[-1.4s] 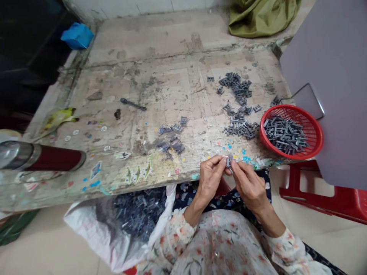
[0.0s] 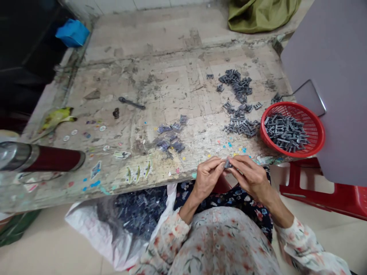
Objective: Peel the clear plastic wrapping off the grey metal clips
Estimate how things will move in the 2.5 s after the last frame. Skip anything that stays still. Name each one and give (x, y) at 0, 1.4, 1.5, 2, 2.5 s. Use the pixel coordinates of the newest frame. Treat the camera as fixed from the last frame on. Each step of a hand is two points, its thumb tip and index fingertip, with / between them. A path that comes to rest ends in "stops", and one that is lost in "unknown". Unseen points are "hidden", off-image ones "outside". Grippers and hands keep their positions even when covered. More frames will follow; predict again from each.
small grey clip in clear wrapping: (227, 163) (199, 143) (187, 140) hidden hidden
bunch of grey clips: (240, 128) (237, 119) (232, 126) (219, 144) (219, 144)
left hand: (227, 163)/(231, 169) (196, 145)/(198, 140) (186, 142)/(186, 136) (191, 143)/(194, 133) (198, 135)/(203, 132)
right hand: (234, 170)/(226, 159) (234, 115)/(238, 105) (226, 118)/(227, 110) (239, 112)/(237, 105) (232, 125)/(232, 125)

